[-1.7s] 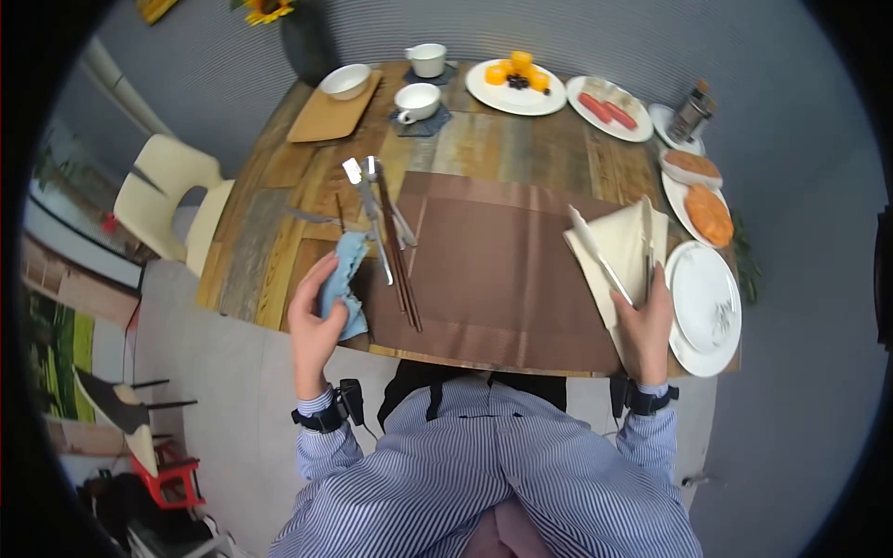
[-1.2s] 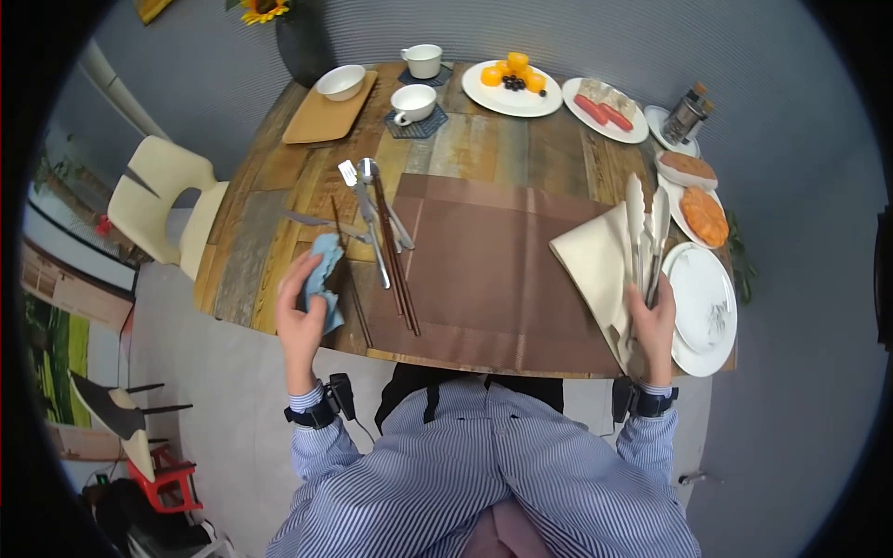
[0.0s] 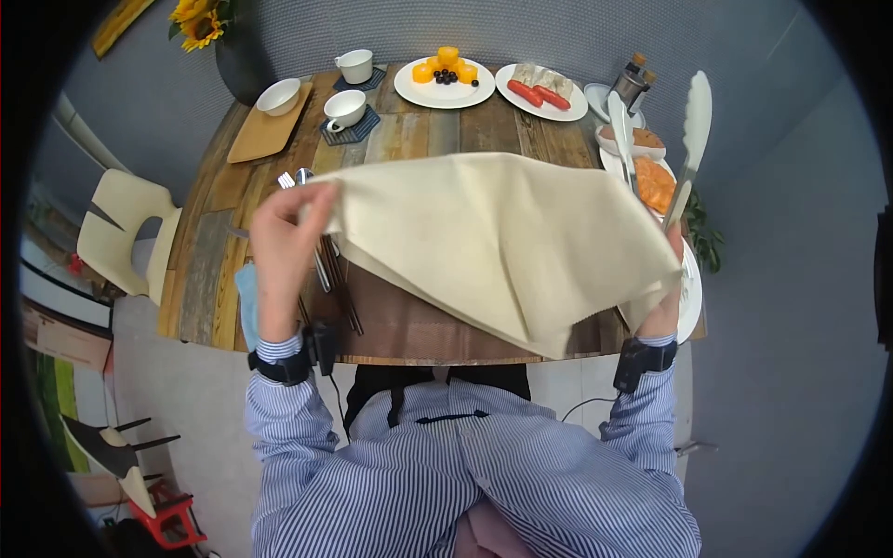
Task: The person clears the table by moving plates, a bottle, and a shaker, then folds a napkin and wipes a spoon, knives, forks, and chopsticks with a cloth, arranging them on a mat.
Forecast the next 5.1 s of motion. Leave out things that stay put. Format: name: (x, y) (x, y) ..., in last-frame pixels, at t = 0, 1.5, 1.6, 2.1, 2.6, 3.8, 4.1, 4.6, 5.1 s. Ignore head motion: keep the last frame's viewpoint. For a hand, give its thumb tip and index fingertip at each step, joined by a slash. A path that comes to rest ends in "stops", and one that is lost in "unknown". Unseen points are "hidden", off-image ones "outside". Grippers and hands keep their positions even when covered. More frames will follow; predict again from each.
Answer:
cream cloth napkin: (495, 244) (483, 251) (484, 253) (471, 253) (454, 264) (402, 229) (406, 232) (460, 253) (474, 239)
metal serving tongs: (659, 174) (658, 269) (657, 268) (661, 261) (658, 268) stops
left hand: (332, 197)/(331, 191) (436, 245)/(431, 213) (438, 245)/(434, 214) (456, 229)/(451, 186) (387, 191)/(391, 177) (337, 214)/(332, 193) (386, 260)/(376, 220) (408, 318)/(416, 304) (421, 195)/(403, 201)
right hand: (669, 239)/(644, 212) (649, 279)/(672, 280) (647, 281)/(672, 282) (630, 266)/(656, 250) (544, 271)/(555, 249) (417, 330)/(436, 255) (436, 287)/(440, 259) (546, 321)/(550, 311) (556, 260)/(558, 246)

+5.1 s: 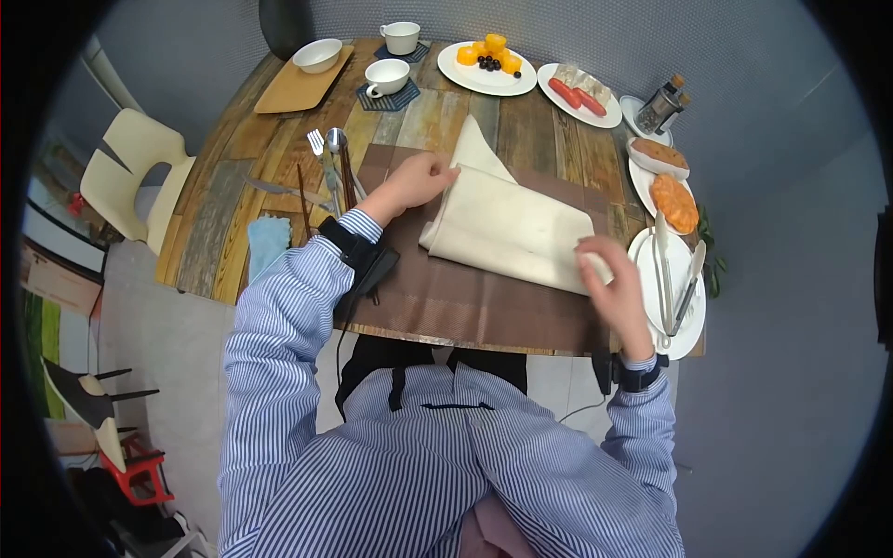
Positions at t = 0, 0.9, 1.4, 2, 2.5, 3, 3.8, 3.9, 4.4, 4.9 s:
cream cloth napkin: (509, 223) (465, 209) (420, 211) (411, 213) (456, 216) (455, 221) (443, 210) (450, 211) (460, 216) (453, 217)
left hand: (459, 172)/(438, 176) (488, 278)/(484, 264) (306, 199)/(304, 185) (286, 198)/(284, 187) (287, 189)/(284, 177) (285, 201)/(282, 188) (371, 224)/(367, 206) (434, 239)/(439, 213) (460, 279)/(447, 262) (400, 274)/(377, 255)
right hand: (589, 256)/(592, 243) (539, 251)/(516, 241) (505, 255)/(526, 220) (491, 267)/(490, 263) (611, 270)/(599, 258) (615, 260)/(606, 251) (465, 272)/(469, 233) (510, 256)/(512, 227) (532, 270)/(540, 253) (516, 265)/(530, 244)

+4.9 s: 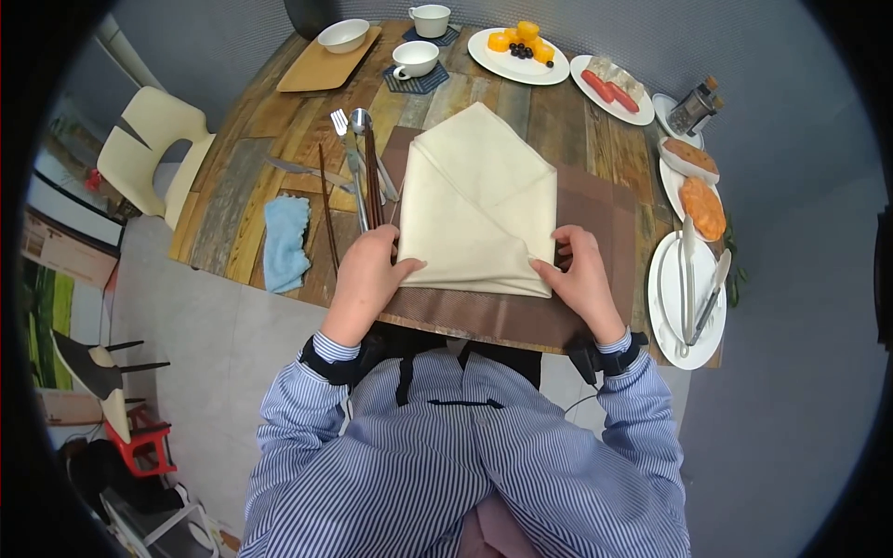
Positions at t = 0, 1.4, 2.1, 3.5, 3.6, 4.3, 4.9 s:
cream cloth napkin: (477, 206) (231, 199) (225, 194) (233, 188) stops
bunch of brown chopsticks: (373, 188) (373, 188) (373, 188) (387, 207) (392, 201) (524, 228) (514, 222)
bunch of metal forks and knives: (353, 165) (353, 165) (344, 143) (354, 156) (357, 152) (521, 156) (527, 164)
metal spoon: (370, 148) (370, 148) (370, 148) (361, 147) (360, 144) (533, 147) (531, 154)
left hand: (420, 263)/(396, 242) (190, 226)/(182, 219) (237, 244)/(226, 230) (247, 242)/(233, 225) (252, 246)/(236, 225) (255, 247)/(241, 221) (258, 242)/(244, 217)
right hand: (540, 260)/(555, 239) (231, 233)/(238, 240) (324, 184)/(332, 177) (366, 187)/(377, 171) (371, 181)/(384, 164) (524, 173)/(552, 173) (551, 174)/(562, 181)

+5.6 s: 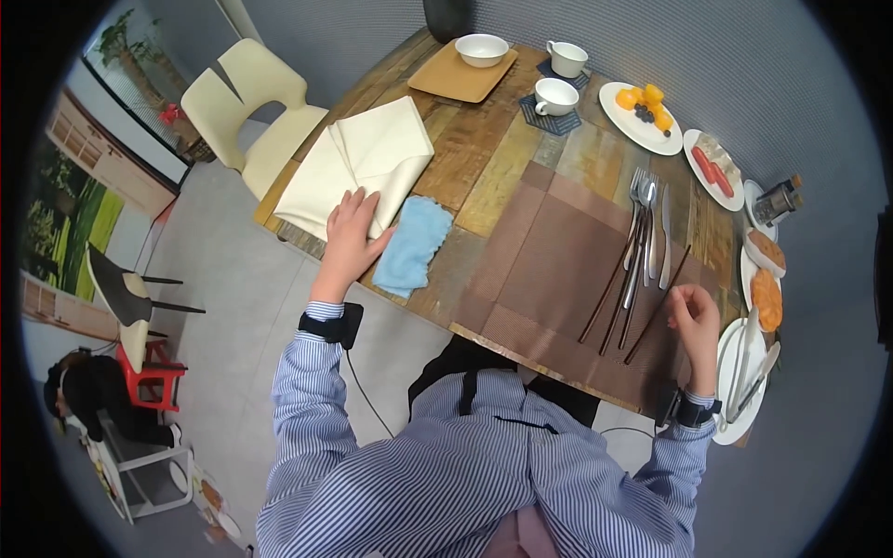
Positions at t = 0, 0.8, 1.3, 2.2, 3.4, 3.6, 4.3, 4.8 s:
bunch of brown chopsticks: (624, 283) (624, 283) (624, 283) (624, 283) (630, 288) (626, 285) (576, 244) (528, 222)
bunch of metal forks and knives: (646, 234) (646, 234) (646, 234) (646, 234) (646, 234) (646, 234) (649, 233) (598, 210)
metal spoon: (647, 223) (647, 223) (647, 223) (647, 223) (647, 223) (647, 223) (647, 223) (609, 198)
left hand: (389, 229)/(376, 198) (408, 226)/(395, 203) (356, 237)/(348, 232) (403, 236)/(399, 207) (618, 304)/(611, 282) (628, 296)/(618, 284) (579, 264)/(572, 258) (528, 235)/(511, 221)
right hand: (675, 293)/(674, 295) (685, 328)/(683, 330) (680, 332)/(678, 333) (676, 336)/(674, 337) (641, 314)/(650, 313) (629, 312)/(640, 304) (656, 242)/(677, 244) (581, 218)/(610, 212)

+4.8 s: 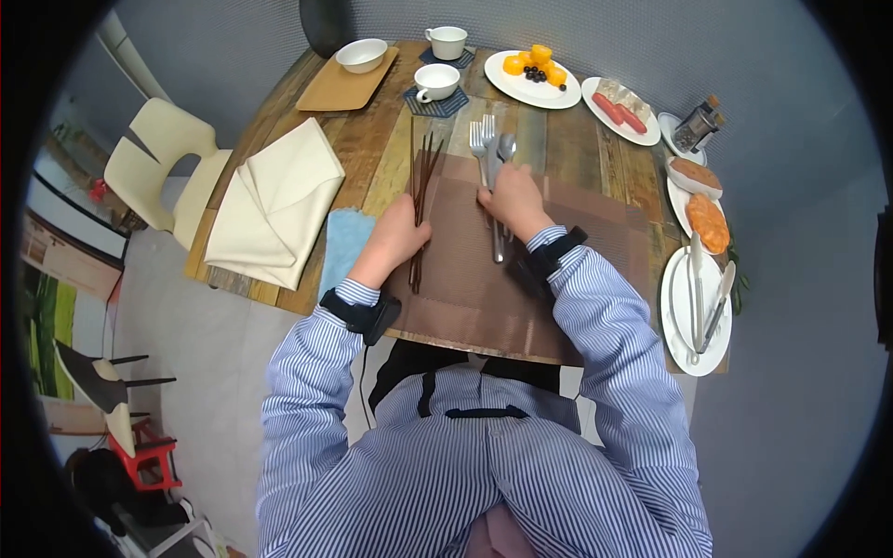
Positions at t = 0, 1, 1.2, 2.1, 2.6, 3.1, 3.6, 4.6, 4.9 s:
light blue cloth: (343, 247) (343, 247) (343, 247) (376, 249) (525, 262) (522, 261) (568, 264) (543, 255) (538, 266)
bunch of brown chopsticks: (420, 209) (379, 200) stops
bunch of metal forks and knives: (491, 179) (391, 188) stops
metal spoon: (507, 165) (411, 178) stops
left hand: (427, 222)/(409, 213) (394, 214)/(373, 201) (363, 220)/(345, 209) (363, 255)/(344, 229) (498, 250)/(499, 238) (499, 267)/(508, 248) (550, 299)/(552, 248) (537, 269)/(531, 248) (531, 256)/(523, 237)
right hand: (480, 191)/(510, 178) (418, 200)/(412, 194) (453, 223)/(448, 213) (547, 277)/(534, 267) (532, 282)/(537, 251) (572, 260)/(568, 250) (594, 249)/(592, 236) (574, 255)/(589, 239) (591, 253)/(603, 241)

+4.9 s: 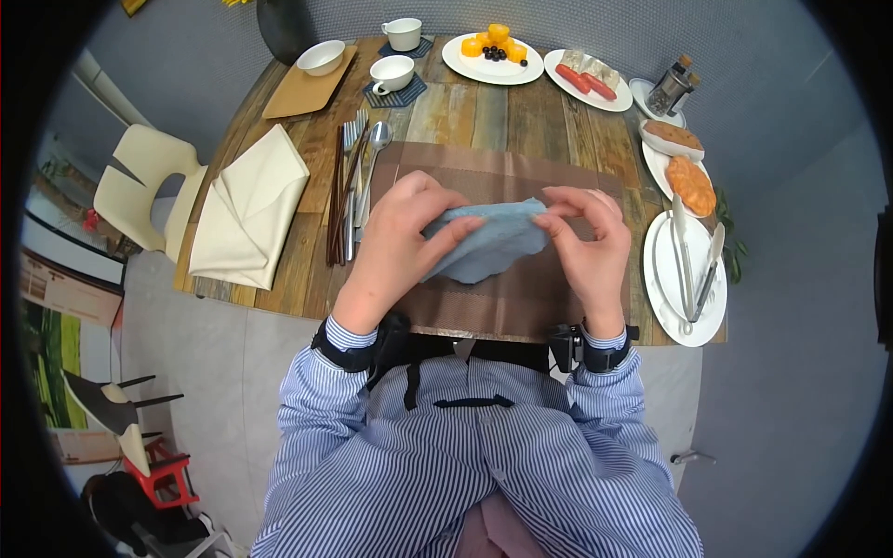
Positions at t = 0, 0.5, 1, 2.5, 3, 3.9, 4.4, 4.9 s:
light blue cloth: (486, 239) (487, 279) (488, 313) (517, 275) (565, 261) (537, 59) (509, 64) (512, 102)
metal spoon: (371, 170) (371, 170) (371, 170) (371, 170) (374, 159) (487, 40) (467, 73) (488, 90)
left hand: (472, 228)/(461, 209) (464, 255)/(447, 235) (470, 302)/(459, 280) (433, 222)/(426, 215) (378, 170)/(364, 165) (474, 58)/(475, 61) (466, 74)/(459, 75) (472, 94)/(472, 86)
right hand: (540, 218)/(553, 204) (545, 255)/(551, 246) (547, 288)/(553, 270) (564, 242)/(522, 222) (601, 244)/(561, 213) (555, 39)/(539, 35) (536, 44)/(517, 33) (507, 79)/(513, 65)

